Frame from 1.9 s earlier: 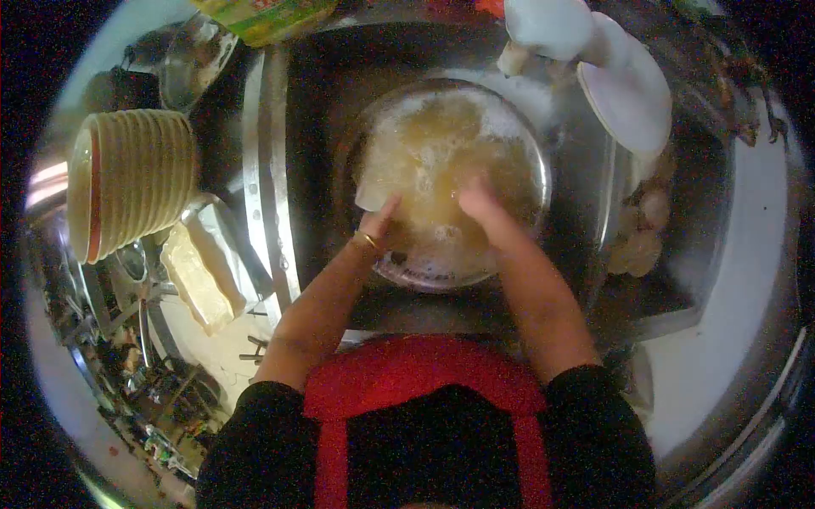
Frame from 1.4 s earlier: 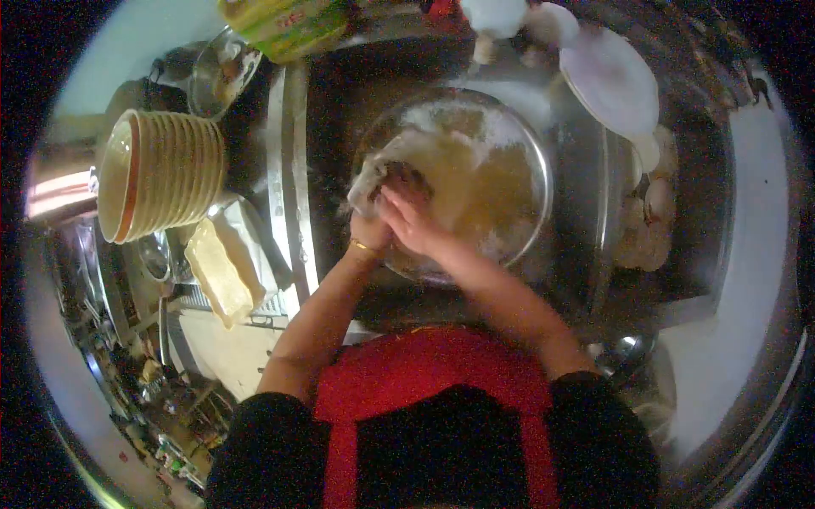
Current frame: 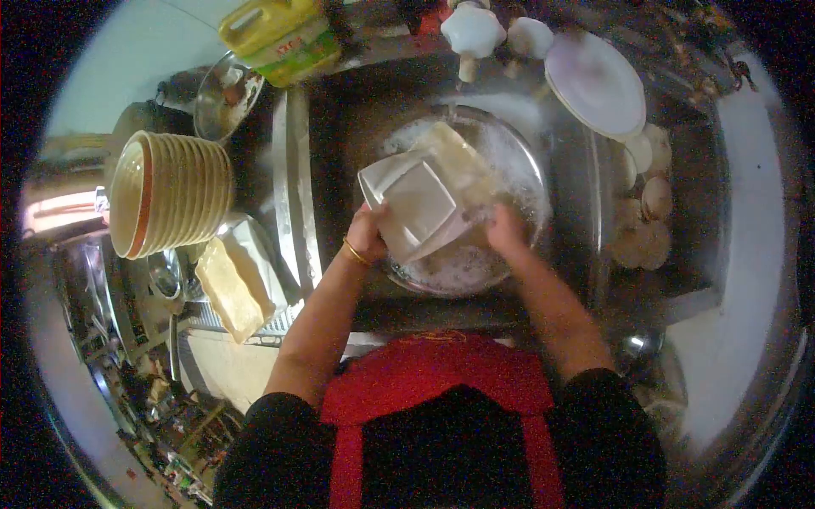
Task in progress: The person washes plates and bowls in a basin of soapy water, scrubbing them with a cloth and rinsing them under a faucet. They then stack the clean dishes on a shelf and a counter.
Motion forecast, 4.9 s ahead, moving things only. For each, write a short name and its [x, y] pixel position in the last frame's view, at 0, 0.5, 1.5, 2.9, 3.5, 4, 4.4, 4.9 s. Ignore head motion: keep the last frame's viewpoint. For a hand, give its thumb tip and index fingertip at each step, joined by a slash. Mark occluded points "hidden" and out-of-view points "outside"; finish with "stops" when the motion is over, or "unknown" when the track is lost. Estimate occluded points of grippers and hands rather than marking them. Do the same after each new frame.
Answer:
white square plate: [418, 201] [420, 210] [432, 216] [595, 88] stops
cream rectangular plate: hidden hidden hidden hidden [398, 209] [394, 182] [400, 201] [424, 215]
dark scrubbing cloth: [481, 216] [459, 158] hidden hidden hidden [444, 149] [456, 213] [474, 200]
left hand: [388, 203]/[396, 191] [391, 206]/[409, 200] [364, 193]/[400, 190] [406, 199]/[416, 202] [386, 205]/[388, 202] [394, 198]/[401, 188] [344, 193]/[380, 182] [405, 225]/[406, 208]
right hand: [488, 220]/[488, 204] [446, 170]/[457, 147] [479, 225]/[474, 215] [463, 197]/[464, 185] [446, 229]/[442, 222] [410, 202]/[407, 170] [451, 217]/[453, 200] [469, 215]/[465, 201]

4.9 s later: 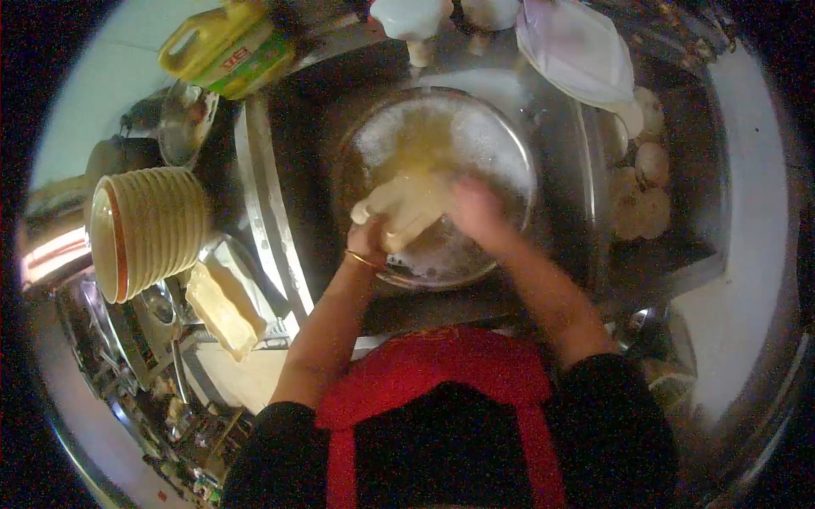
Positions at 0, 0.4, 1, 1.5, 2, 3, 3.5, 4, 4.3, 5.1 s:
cream rectangular plate: [405, 207] [375, 207] [360, 243] [213, 341] [228, 306] stops
white square plate: hidden hidden hidden hidden hidden hidden [377, 182] [364, 231] [399, 267] [377, 207]
dark scrubbing cloth: [456, 186] [407, 167] hidden hidden hidden hidden hidden hidden [366, 230] [451, 213]
left hand: [387, 221]/[386, 202] [383, 220]/[379, 201] [312, 270]/[322, 247] [211, 360]/[207, 353] [214, 336]/[206, 330] [390, 205]/[387, 199] [385, 222]/[378, 220] [343, 234]/[326, 220] [382, 255]/[377, 225] [294, 214]/[324, 203]
right hand: [453, 203]/[447, 189] [383, 213]/[374, 180] [396, 276]/[386, 252] outside outside [435, 203]/[446, 178] [429, 232]/[433, 220] [438, 235]/[435, 220] [372, 234]/[357, 202] [440, 223]/[442, 200]

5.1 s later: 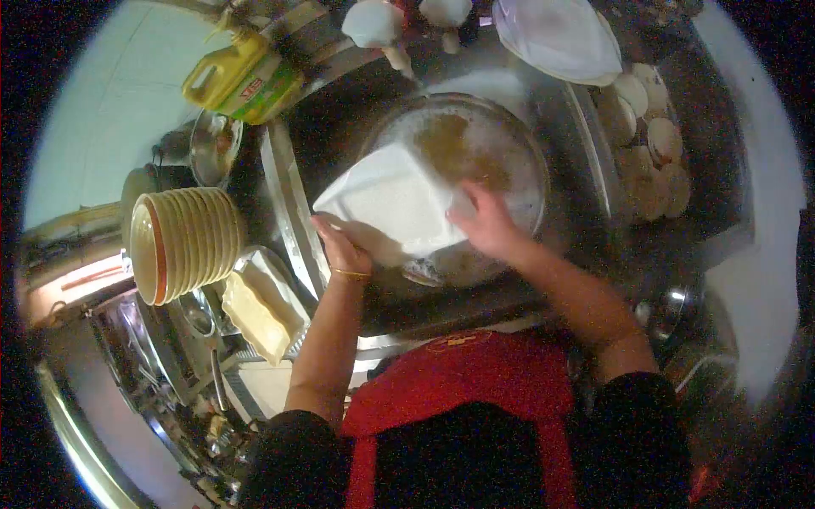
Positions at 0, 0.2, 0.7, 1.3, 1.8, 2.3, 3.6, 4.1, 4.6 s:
white square plate: [392, 206] [403, 236] [395, 200] [395, 204] [367, 192] [399, 248] [364, 284] [446, 215] [599, 51]
dark scrubbing cloth: [460, 204] [467, 211] [471, 186] [435, 130] hidden hidden hidden hidden hidden
left hand: [317, 219]/[346, 209] [338, 213]/[374, 199] [360, 196]/[384, 188] [366, 211]/[391, 199] [344, 221]/[353, 211] [343, 316]/[301, 293] [313, 360]/[306, 338] [248, 338]/[238, 331] [243, 334]/[233, 328]
right hand: [450, 214]/[451, 193] [461, 258]/[450, 247] [468, 191]/[467, 175] [426, 170]/[430, 139] [451, 212]/[450, 204] [419, 293]/[425, 257] [395, 309]/[394, 286] [492, 233]/[500, 209] [644, 70]/[644, 70]

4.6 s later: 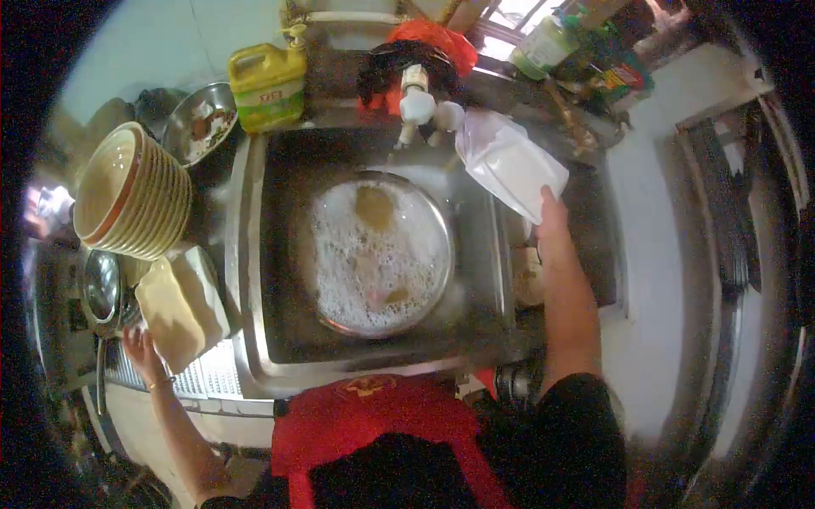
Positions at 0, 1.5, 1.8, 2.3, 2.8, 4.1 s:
white square plate: [517, 171] [492, 151] stops
cream rectangular plate: hidden hidden [343, 242] [358, 241] [369, 221] [357, 241]
dark scrubbing cloth: hidden hidden [399, 247] [378, 190] hidden hidden
left hand: [144, 332]/[134, 323] [327, 269]/[331, 277] [319, 243]/[318, 240] [336, 244]/[343, 241] [338, 232]/[340, 233] [366, 247]/[366, 255]
right hand: [546, 187]/[547, 188] [365, 270]/[368, 266] [399, 248]/[400, 240] [366, 208]/[374, 200] [388, 240]/[381, 246] [380, 280]/[378, 268]

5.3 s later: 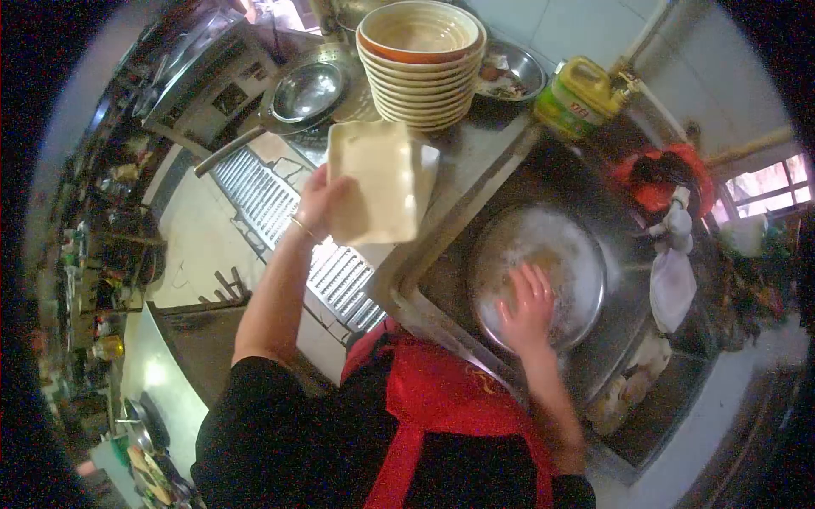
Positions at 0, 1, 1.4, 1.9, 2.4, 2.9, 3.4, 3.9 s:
cream rectangular plate: [372, 182] [363, 163] stops
cream rectangular plate: hidden [357, 109] [360, 109] [355, 109] [344, 123] [311, 144] [349, 181] [367, 190]
left hand: [349, 182]/[351, 167] [340, 119]/[342, 124] [344, 117]/[343, 121] [336, 116]/[336, 118] [315, 130]/[321, 133] [278, 154]/[286, 149] [338, 223]/[329, 207] [354, 228]/[339, 211]
right hand: [501, 301]/[511, 272] [530, 348]/[544, 329] [524, 350]/[536, 332] [517, 350]/[530, 332] [511, 351]/[523, 334] [507, 350]/[517, 333] [496, 331]/[506, 312] [450, 244]/[459, 215]

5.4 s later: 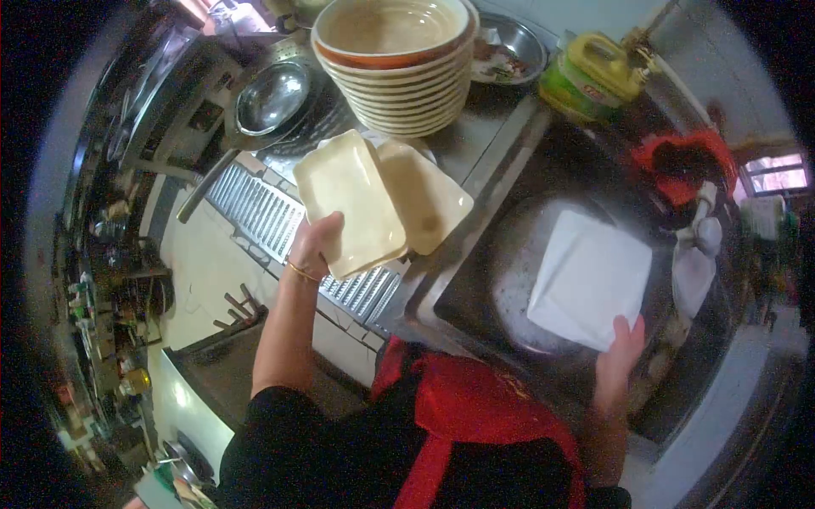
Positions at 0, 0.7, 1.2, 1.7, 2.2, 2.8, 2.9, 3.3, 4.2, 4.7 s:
cream rectangular plate: [369, 216] [426, 207] [405, 205] hidden hidden hidden hidden hidden hidden hidden
cream rectangular plate: [349, 202] [380, 180] [367, 179] [377, 178] stops
white square plate: [590, 280] [711, 315] [692, 270] [695, 276] stops
round cream plate: hidden hidden hidden hidden hidden [569, 283] [569, 290] [570, 270] [567, 250] [580, 289]
dark scrubbing cloth: hidden hidden hidden hidden hidden [568, 287] [577, 269] [567, 289] [557, 309] hidden
left hand: [339, 217]/[343, 202] [371, 198]/[374, 190] [353, 195]/[350, 189] [541, 252]/[526, 231] [525, 264]/[528, 272] [545, 293]/[546, 283] [540, 297]/[544, 285] [550, 281]/[549, 272] [551, 284]/[547, 271] [539, 294]/[551, 280]
right hand: [622, 318]/[629, 303] [709, 353]/[707, 347] [701, 296]/[704, 299] [561, 288]/[582, 277] [541, 284]/[539, 273] [565, 297]/[571, 273] [553, 282]/[568, 255] [548, 297]/[564, 273] [574, 291]/[567, 284] [604, 310]/[608, 303]

